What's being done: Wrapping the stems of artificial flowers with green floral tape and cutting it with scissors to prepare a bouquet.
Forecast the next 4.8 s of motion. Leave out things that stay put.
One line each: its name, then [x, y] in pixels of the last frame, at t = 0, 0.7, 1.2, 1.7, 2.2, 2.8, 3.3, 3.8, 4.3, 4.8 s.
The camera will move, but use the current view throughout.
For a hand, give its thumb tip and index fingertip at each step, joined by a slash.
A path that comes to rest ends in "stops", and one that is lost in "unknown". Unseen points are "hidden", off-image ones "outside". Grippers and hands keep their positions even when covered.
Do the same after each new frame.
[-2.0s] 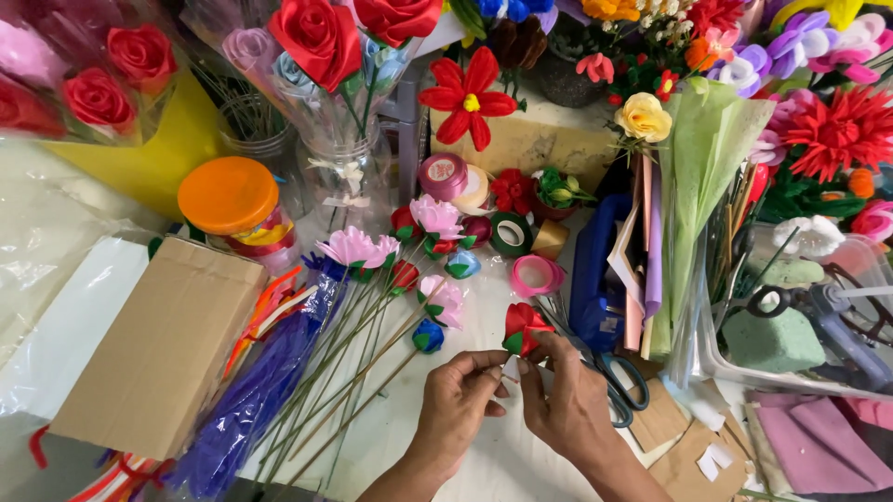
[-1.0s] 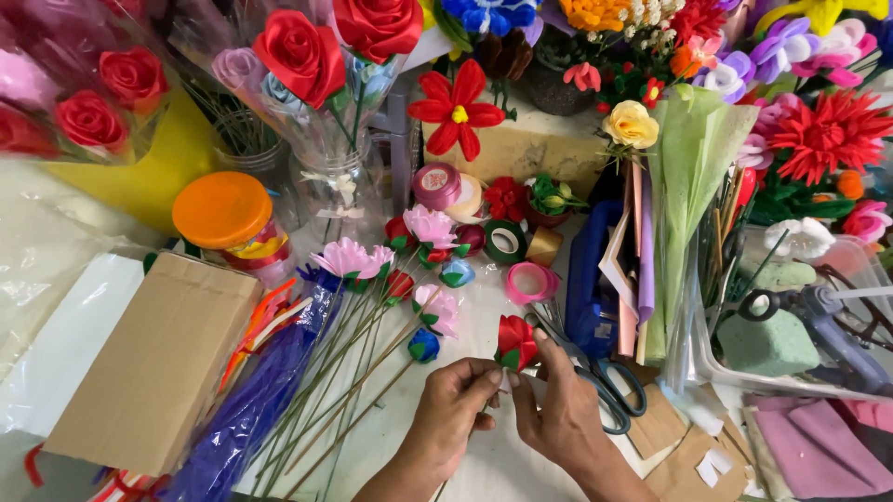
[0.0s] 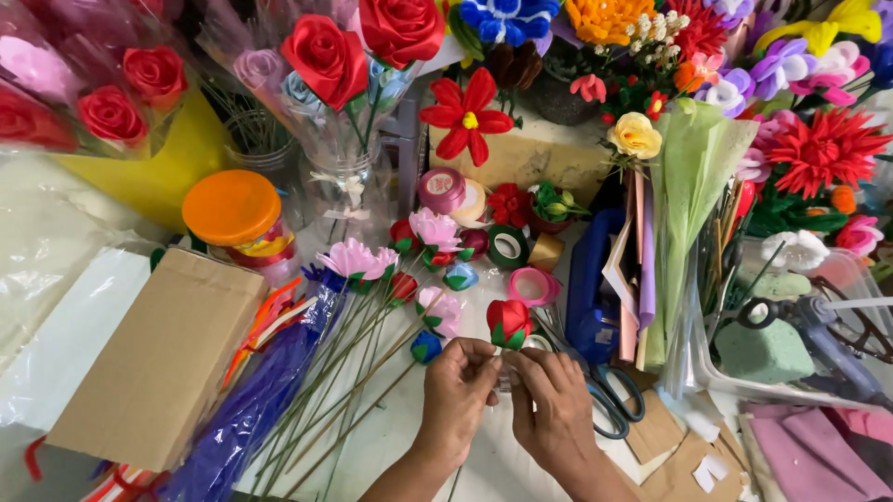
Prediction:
red ribbon rose on wire stem: [508, 325] [490, 292] [485, 303] [495, 318] [492, 324] [489, 325] [484, 317] [487, 289] [473, 294] [479, 310]
white tape roll: hidden hidden hidden [493, 376] [484, 382] [477, 387] [475, 384] [482, 363] [463, 360] [457, 376]
left hand: [498, 358]/[494, 354] [500, 324]/[490, 320] [504, 337]/[479, 323] [510, 348]/[507, 356] [505, 352]/[492, 357] [497, 339]/[477, 355] [492, 327]/[484, 341] [501, 299]/[488, 313] [482, 306]/[465, 321] [487, 326]/[475, 347]
right hand: [517, 372]/[507, 355] [500, 346]/[497, 328] [517, 352]/[503, 340] [529, 358]/[518, 349] [524, 368]/[514, 352] [527, 373]/[507, 350] [522, 364]/[508, 354] [520, 339]/[516, 334] [514, 330]/[506, 338] [500, 344]/[497, 355]

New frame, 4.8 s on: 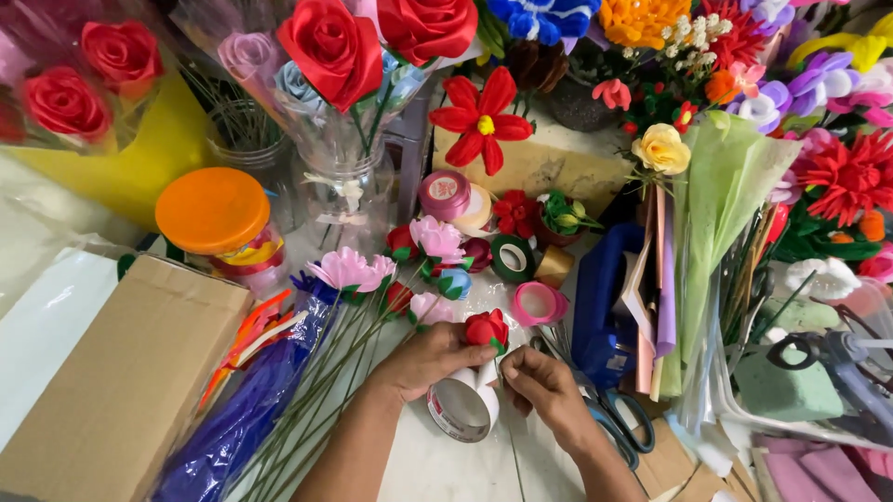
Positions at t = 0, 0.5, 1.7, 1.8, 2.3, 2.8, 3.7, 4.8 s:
white tape roll: [462, 406] [459, 408] [467, 414] [468, 414] [467, 412] [470, 407] [475, 410] [481, 406]
left hand: [496, 351]/[481, 374] [499, 357]/[486, 365] [511, 366]/[507, 357] [510, 365]/[504, 357] [507, 365]/[501, 355] [504, 363]/[500, 357] [505, 368]/[511, 321] [505, 356]/[510, 325]
right hand: [506, 367]/[503, 379] [505, 369]/[511, 388] [511, 374]/[527, 389] [510, 374]/[528, 389] [513, 374]/[524, 386] [507, 373]/[514, 384] [512, 373]/[512, 380] [514, 374]/[520, 378]

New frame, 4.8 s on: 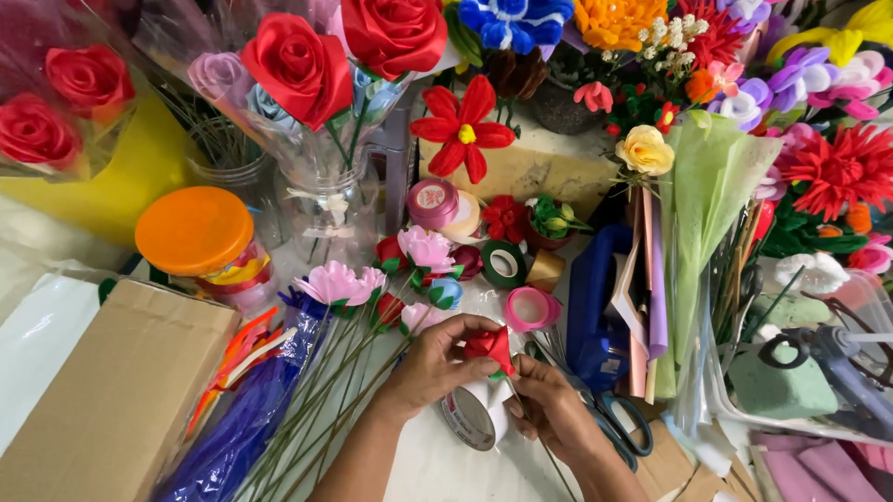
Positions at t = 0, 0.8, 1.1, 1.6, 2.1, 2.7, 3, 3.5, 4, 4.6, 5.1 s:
red ribbon rose on wire stem: [488, 350] [490, 354] [490, 348] [489, 352] [490, 352] [489, 350] [484, 355] [477, 349] stops
blue-handled scissors: [601, 407] [601, 407] [601, 407] [601, 407] [601, 407] [601, 407] [601, 407] [601, 407] [584, 412] [612, 492] [579, 482]
left hand: [496, 363]/[501, 331] [488, 361]/[489, 338] [492, 358]/[496, 326] [488, 370]/[497, 334] [482, 360]/[491, 335] [486, 359]/[502, 330] [490, 368]/[503, 331] [478, 357]/[486, 328] [478, 356]/[480, 329] [477, 348]/[473, 323] [485, 353]/[479, 329]
right hand: [507, 379]/[514, 384] [500, 384]/[501, 383] [502, 378]/[499, 379] [503, 381]/[504, 380] [503, 381]/[491, 368] [503, 383]/[491, 371] [500, 380]/[501, 378] [574, 383]/[570, 399] [602, 444]/[617, 427] outside [579, 500]/outside

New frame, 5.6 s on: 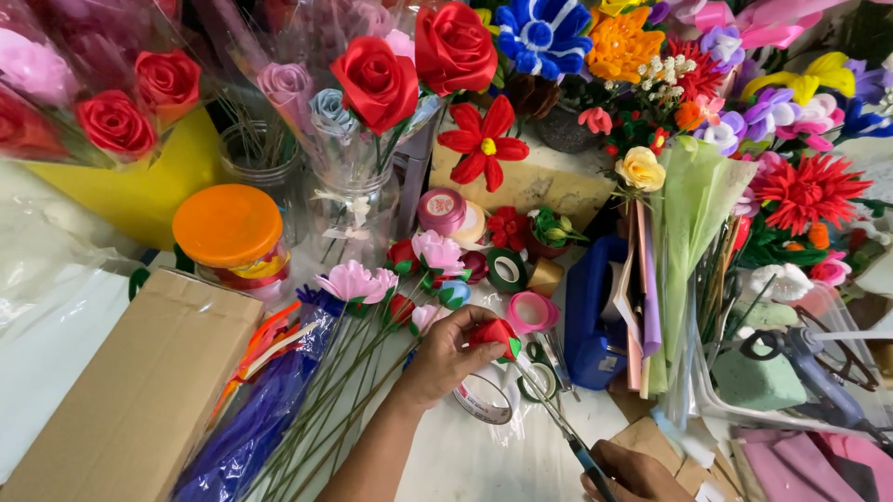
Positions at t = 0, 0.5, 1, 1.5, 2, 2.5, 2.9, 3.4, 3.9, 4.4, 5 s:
red ribbon rose on wire stem: [495, 339] [494, 338] [496, 340] [496, 340] [498, 336] [488, 327] [490, 331] [482, 323] [486, 327] [491, 336] [492, 333]
blue-handled scissors: [578, 448] [579, 440] [581, 433] [591, 425] [591, 424] [586, 433] [591, 431] [640, 424] [583, 384] [602, 366] [602, 366]
left hand: [503, 347]/[499, 326] [503, 346]/[500, 326] [504, 346]/[500, 329] [503, 345]/[500, 333] [501, 341]/[498, 326] [493, 330]/[492, 317] [493, 331]/[493, 319] [485, 325]/[485, 315] [490, 329]/[489, 323] [497, 336]/[497, 326] [504, 357]/[500, 305]
right hand: [577, 467]/[592, 487] [581, 469]/[600, 478] [592, 466]/[609, 465] [616, 466]/[628, 454] [616, 467]/[626, 447] [613, 476]/[630, 466] [612, 474]/[615, 454] [640, 453]/[662, 478] [574, 415]/[584, 403] [521, 386]/[523, 400] [521, 370]/[518, 376]

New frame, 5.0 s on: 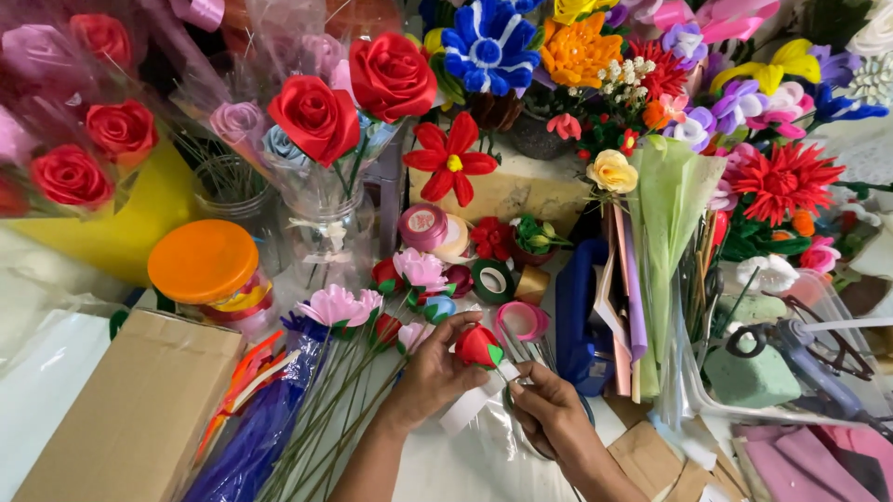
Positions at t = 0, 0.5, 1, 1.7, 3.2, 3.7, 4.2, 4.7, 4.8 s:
white tape roll: [466, 410] [462, 410] [474, 421] [474, 410] [481, 428] stops
blue-handled scissors: [546, 386] [546, 386] [546, 386] [547, 407] [564, 450] [566, 449] stops
left hand: [488, 372]/[484, 319] [486, 382]/[483, 314] [480, 368]/[487, 335] [468, 353]/[470, 329] [474, 365]/[482, 338] stops
right hand: [510, 383]/[508, 389] [515, 383]/[514, 380] [512, 382]/[505, 384] [553, 435]/[560, 393] [573, 472]/[590, 473] [572, 469]/[591, 481] [586, 474]/[588, 483] [594, 473]/[588, 485] [586, 474]/[589, 486]

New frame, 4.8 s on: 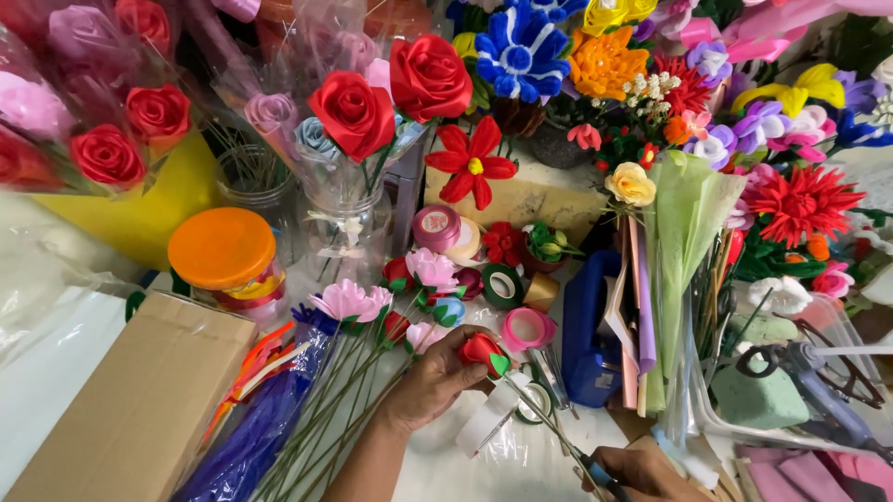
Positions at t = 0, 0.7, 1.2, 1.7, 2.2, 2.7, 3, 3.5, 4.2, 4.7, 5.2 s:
red ribbon rose on wire stem: [483, 354] [482, 350] [483, 353] [481, 352] [480, 348] [468, 338] [463, 330] [475, 351] [503, 374] [506, 358] [497, 344]
white tape roll: [486, 425] [482, 418] [484, 421] [484, 421] [478, 421] [474, 414] [480, 408] [517, 453] stops
blue-handled scissors: [579, 456] [575, 451] [573, 454] [566, 454] [571, 455] [559, 416] [555, 399] [571, 395] stops
left hand: [486, 366]/[493, 343] [483, 364]/[489, 338] [487, 368]/[492, 341] [486, 367]/[491, 341] [483, 362]/[490, 337] [473, 347]/[479, 321] [467, 344]/[472, 316] [476, 364]/[485, 336] [494, 380]/[508, 353] [518, 393]/[512, 375] [499, 372]/[511, 368]
right hand: [588, 481]/[590, 494] [586, 486]/[586, 494] [583, 483]/[580, 490] [578, 478]/[575, 493] [577, 479]/[592, 493] [564, 435]/[575, 436] [568, 408]/[574, 398] [523, 385]/[518, 393] [529, 400]/[539, 417] [543, 399]/[546, 409] outside

